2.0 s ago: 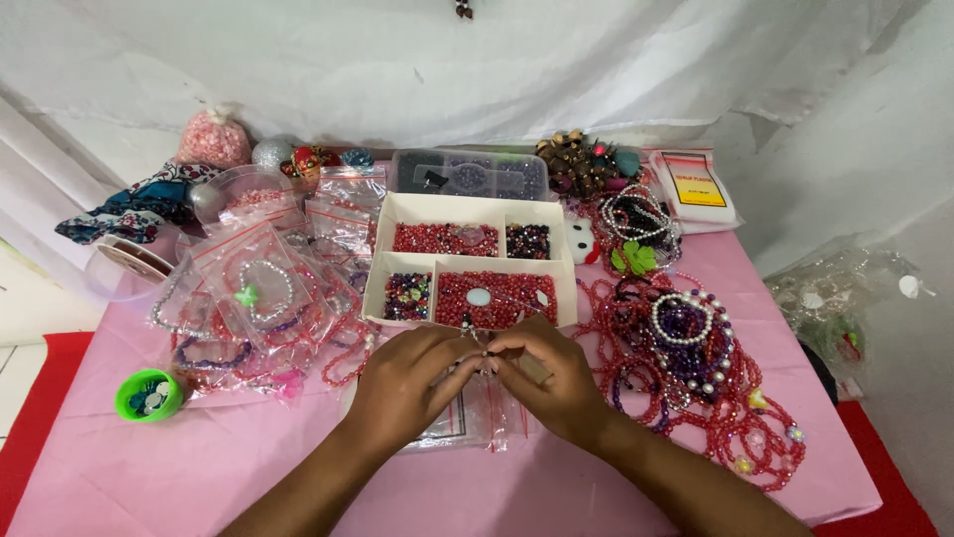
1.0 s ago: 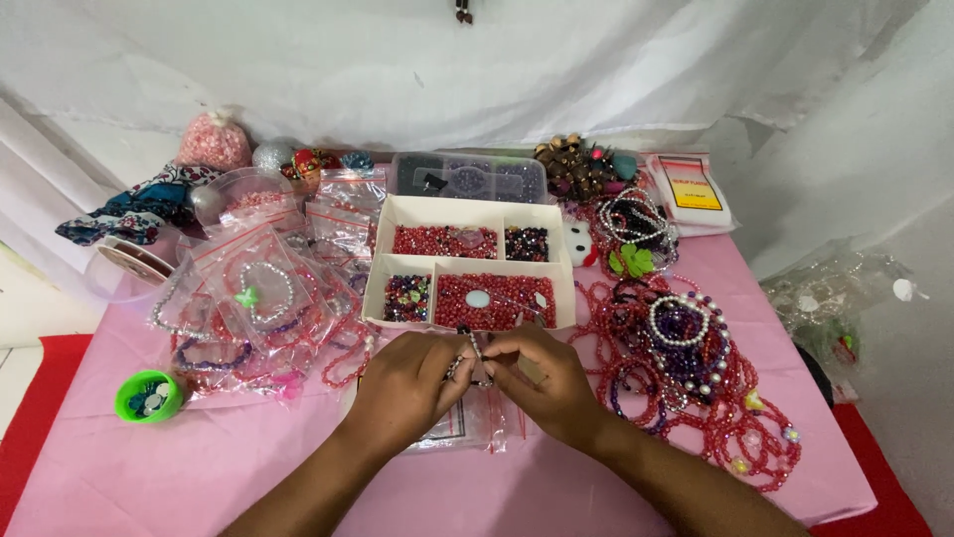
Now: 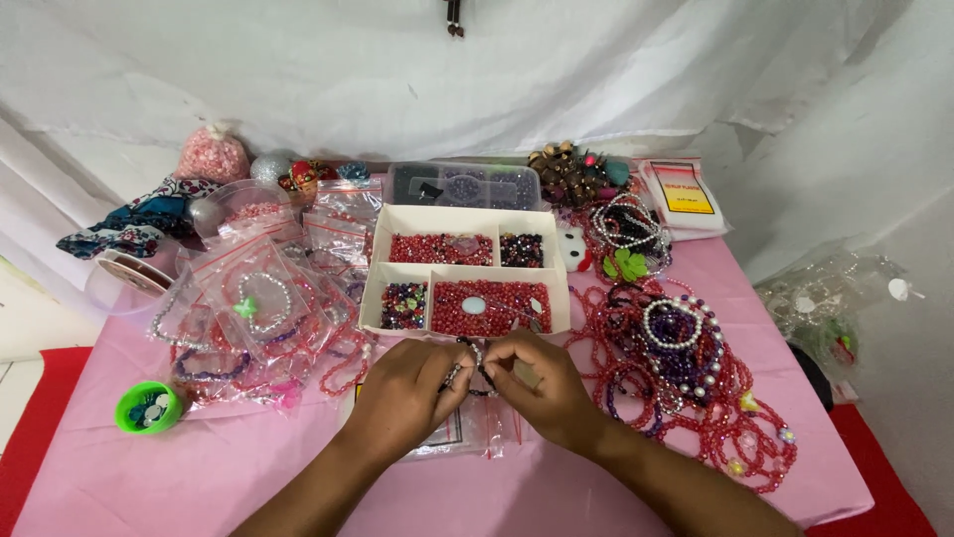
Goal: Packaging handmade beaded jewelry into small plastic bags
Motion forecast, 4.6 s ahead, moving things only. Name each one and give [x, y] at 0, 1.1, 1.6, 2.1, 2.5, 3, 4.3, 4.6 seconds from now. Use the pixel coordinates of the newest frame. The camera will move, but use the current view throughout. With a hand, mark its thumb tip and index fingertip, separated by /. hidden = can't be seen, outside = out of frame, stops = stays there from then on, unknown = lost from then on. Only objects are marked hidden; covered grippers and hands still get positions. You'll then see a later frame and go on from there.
black and silver beaded bracelet: [470, 368] [470, 373] [458, 369] [445, 347] [454, 389] [482, 350] [522, 337] [501, 322]
small clear zip bag: [486, 407] [483, 409] [481, 406] [475, 391] [478, 416] [480, 388] [481, 376] [463, 344]
left hand: [467, 368]/[464, 365] [464, 372]/[463, 367] [455, 361]/[453, 356] [433, 343]/[444, 332] [444, 384]/[477, 361] [460, 357]/[463, 345] [457, 370]/[468, 362] [435, 338]/[441, 324]
right hand: [488, 366]/[483, 369] [487, 382]/[489, 385] [480, 377]/[478, 370] [467, 377]/[463, 345] [459, 405]/[450, 419] [498, 354]/[488, 332] [527, 315]/[510, 302] [495, 345]/[495, 309]

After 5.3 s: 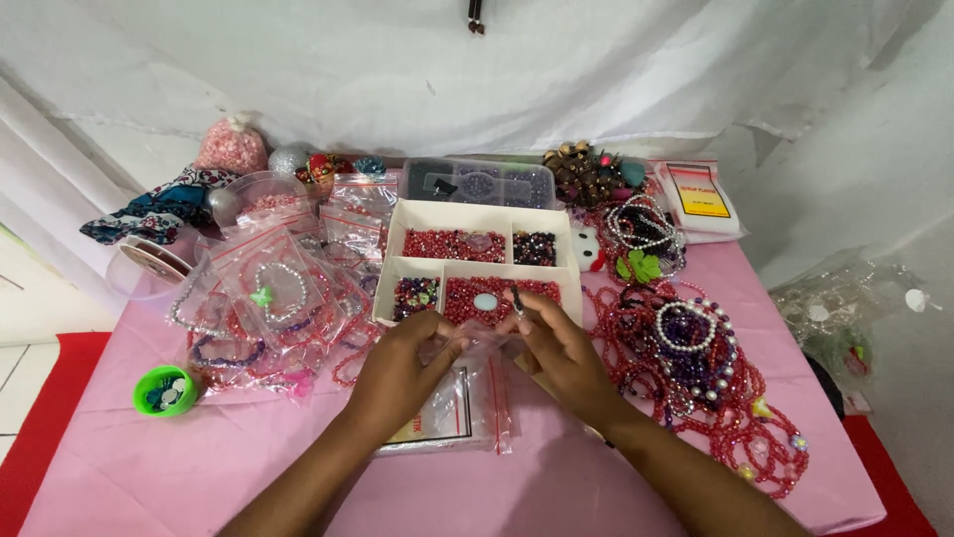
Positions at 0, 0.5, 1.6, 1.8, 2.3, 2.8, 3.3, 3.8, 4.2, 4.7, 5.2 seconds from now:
black and silver beaded bracelet: [520, 309] [533, 311] [489, 340] [486, 340] [475, 338] [485, 354] [491, 366] [481, 371] [469, 385] [464, 365] [466, 391]
small clear zip bag: [484, 352] [486, 350] [465, 354] [465, 352] [454, 368] [454, 390] [451, 399] [453, 398] [453, 400] [456, 384] [460, 393]
left hand: [466, 343]/[458, 342] [469, 350]/[462, 341] [458, 335]/[454, 326] [465, 337]/[452, 337] [456, 335]/[452, 335] [475, 358]/[482, 347] [471, 350]/[474, 352] [474, 355]/[473, 342] [471, 353]/[476, 355] [456, 339]/[458, 339] [472, 351]/[477, 349]
right hand: [523, 326]/[508, 292] [553, 309]/[540, 294] [505, 349]/[500, 327] [515, 330]/[508, 319] [489, 360]/[487, 330] [512, 344]/[497, 339] [493, 362]/[491, 330] [504, 347]/[494, 341] [491, 366]/[489, 339] [509, 342]/[499, 339] [501, 350]/[489, 326]

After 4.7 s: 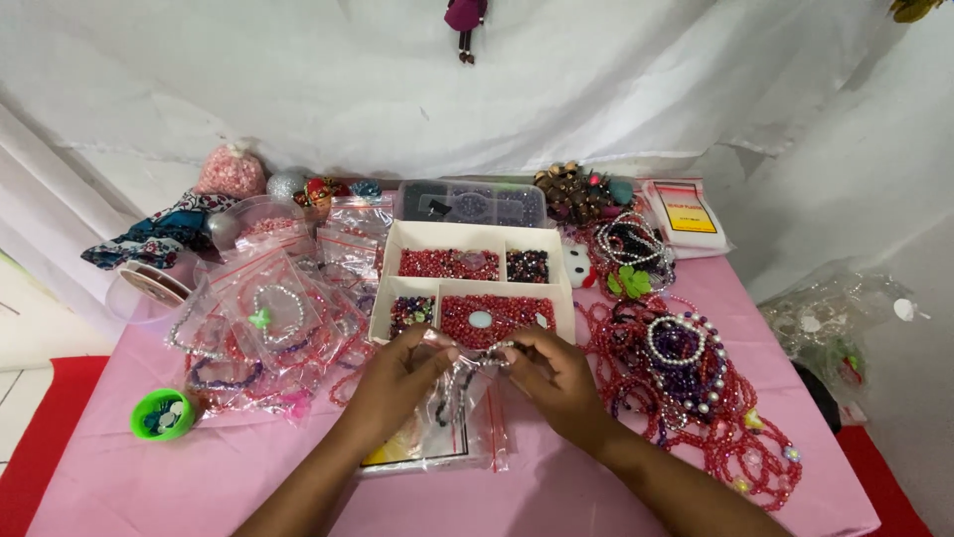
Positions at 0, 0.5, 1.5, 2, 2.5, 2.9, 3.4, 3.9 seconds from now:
black and silver beaded bracelet: [462, 380] [464, 407] [452, 424] [460, 427] [479, 414] [472, 450] [477, 454] [465, 411]
small clear zip bag: [455, 400] [458, 409] [456, 415] [462, 416] [477, 412] [472, 441] [477, 445] [465, 401]
left hand: [455, 355]/[456, 355] [471, 366]/[475, 365] [461, 355]/[464, 355] [470, 365]/[478, 360] [457, 352]/[460, 360] [477, 384]/[479, 387] [480, 392]/[480, 391] [452, 357]/[454, 351]
right hand: [506, 357]/[497, 354] [498, 366]/[486, 342] [490, 380]/[488, 352] [482, 393]/[469, 382] [504, 366]/[504, 365] [483, 389]/[478, 392] [480, 390]/[491, 398] [498, 378]/[493, 376]

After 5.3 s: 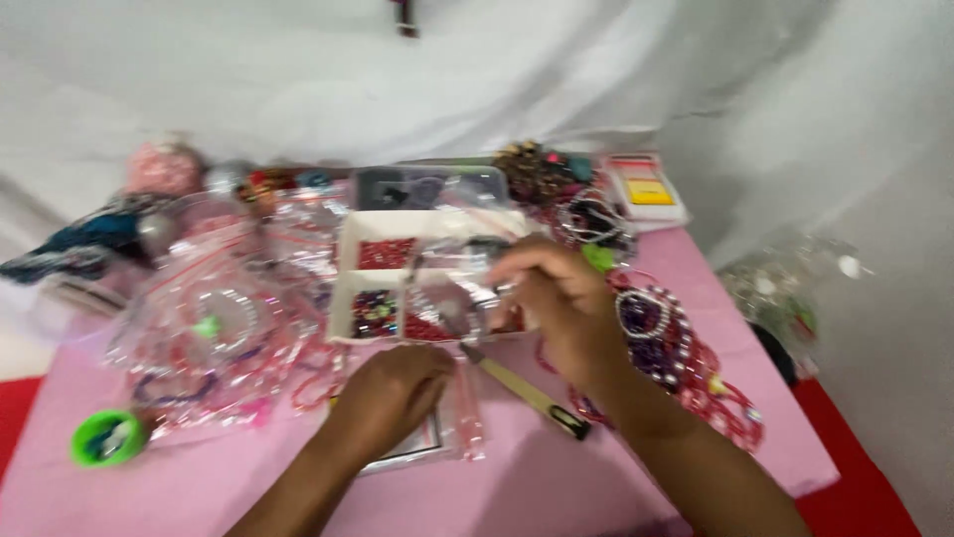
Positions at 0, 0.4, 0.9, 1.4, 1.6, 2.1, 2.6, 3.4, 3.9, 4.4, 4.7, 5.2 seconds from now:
black and silver beaded bracelet: [455, 286] [143, 360] [121, 511] [121, 511] [121, 511] [149, 518] [186, 427] [235, 306] stops
small clear zip bag: [455, 283] [124, 355] [119, 503] [119, 503] [119, 503] [152, 509] [187, 414] [231, 300] stops
pack of zip bags with yellow label: [405, 430] [405, 430] [405, 430] [405, 430] [405, 430] [405, 430] [405, 430] [405, 430] [402, 420] [416, 400] stops
left hand: [442, 377]/[455, 368] [430, 383]/[433, 377] [427, 379]/[430, 362] [427, 379]/[435, 363] [414, 385]/[423, 361] outside/[230, 499] outside/[5, 441] [379, 373]/[369, 321] [447, 464]/[456, 370] [450, 438]/[441, 356] [448, 433]/[438, 353] [451, 427]/[433, 347]
right hand: [516, 274]/[493, 275] [247, 357]/[217, 292] [381, 356]/[364, 339] [470, 384]/[473, 366] [475, 393]/[474, 374] [469, 395]/[472, 376] [470, 398]/[470, 380] [481, 381]/[476, 373] [481, 344]/[480, 359] [460, 380]/[473, 370] [466, 368]/[471, 373] [494, 336]/[498, 355]

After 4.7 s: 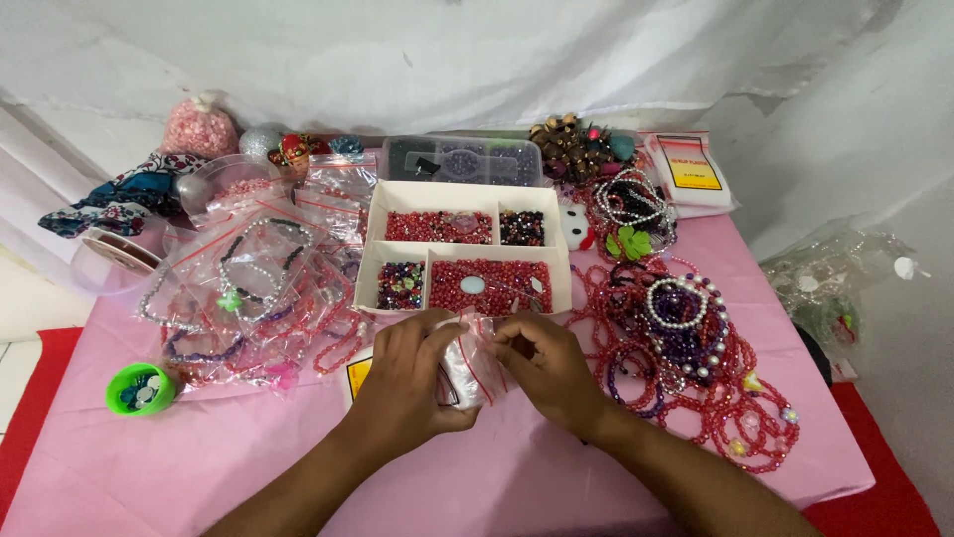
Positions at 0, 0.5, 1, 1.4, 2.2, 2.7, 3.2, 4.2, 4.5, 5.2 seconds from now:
small clear zip bag: [486, 340] [499, 337] [568, 279] [528, 301] [449, 328] [464, 342] [468, 359] [466, 358] [467, 350] [470, 363]
left hand: [467, 407]/[461, 328] [470, 401]/[457, 321] [473, 405]/[460, 323] [471, 417]/[478, 366] [394, 302]/[399, 302] [461, 373]/[457, 369] [472, 375]/[471, 377] [484, 402]/[473, 354] [470, 390]/[473, 352] [452, 377]/[450, 367]
right hand: [489, 343]/[494, 350] [520, 314]/[522, 333] [610, 276]/[624, 277] [544, 298]/[534, 304] [510, 322]/[510, 324] [495, 343]/[512, 356] [483, 358]/[485, 376] [477, 381]/[468, 365] [470, 380]/[465, 325] [542, 315]/[545, 320]

